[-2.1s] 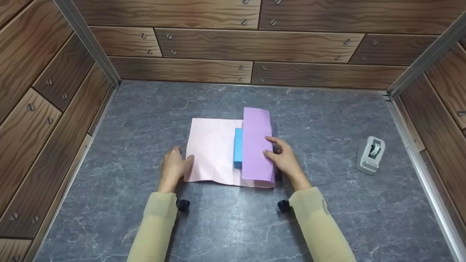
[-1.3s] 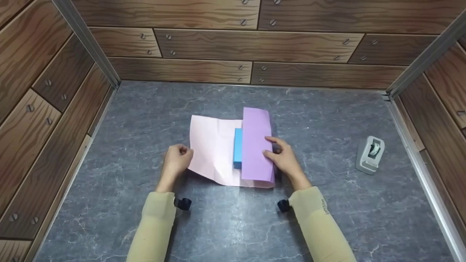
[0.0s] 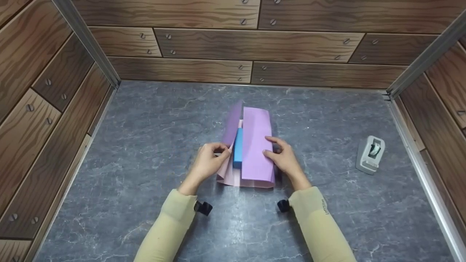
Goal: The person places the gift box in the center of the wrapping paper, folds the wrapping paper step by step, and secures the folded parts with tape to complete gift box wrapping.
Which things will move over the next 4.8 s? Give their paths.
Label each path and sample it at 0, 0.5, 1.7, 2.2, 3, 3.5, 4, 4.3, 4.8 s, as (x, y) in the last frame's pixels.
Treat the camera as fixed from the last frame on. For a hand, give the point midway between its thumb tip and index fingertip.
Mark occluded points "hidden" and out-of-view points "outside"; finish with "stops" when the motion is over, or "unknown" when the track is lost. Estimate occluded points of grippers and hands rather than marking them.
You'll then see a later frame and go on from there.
left hand: (236, 155) (250, 155) (254, 158) (259, 152) (262, 153) (262, 154) (267, 154) (265, 160) (261, 158)

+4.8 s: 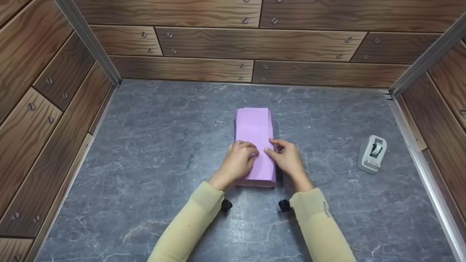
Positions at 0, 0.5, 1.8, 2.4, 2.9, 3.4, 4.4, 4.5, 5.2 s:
left hand: (262, 157) (250, 146) (254, 148) (260, 154) stops
right hand: (273, 148) (274, 148) (273, 147) (274, 147) (273, 147) (273, 148) (327, 147) (336, 148) (384, 155)

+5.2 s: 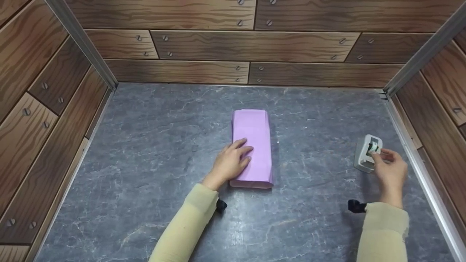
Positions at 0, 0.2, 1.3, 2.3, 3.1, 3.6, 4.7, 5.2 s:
right hand: (380, 154) (380, 159) (370, 162) (370, 162) (370, 168) unknown

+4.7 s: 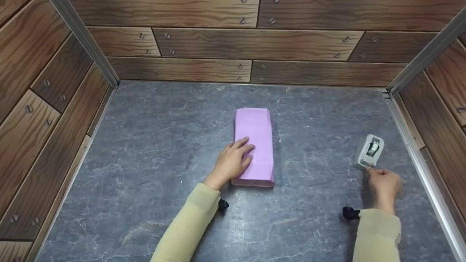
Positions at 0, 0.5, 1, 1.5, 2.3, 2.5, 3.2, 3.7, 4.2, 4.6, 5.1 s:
piece of clear tape: (365, 168) (366, 171) (349, 169) (306, 159) (273, 144) (268, 140) stops
right hand: (373, 174) (373, 178) (352, 175) (311, 166) (283, 150) (278, 146) (273, 146) (275, 145) (277, 145) stops

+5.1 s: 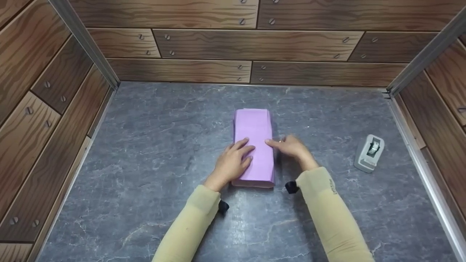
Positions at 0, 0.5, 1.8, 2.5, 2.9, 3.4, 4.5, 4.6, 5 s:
right hand: (279, 147) (284, 157) (277, 155) stops

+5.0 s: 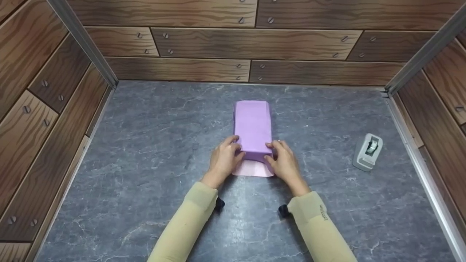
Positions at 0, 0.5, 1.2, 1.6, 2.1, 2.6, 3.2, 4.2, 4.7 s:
right hand: (272, 154) (272, 154) (278, 160) (277, 165) (277, 167) (278, 173) (278, 159) (278, 167) (278, 168)

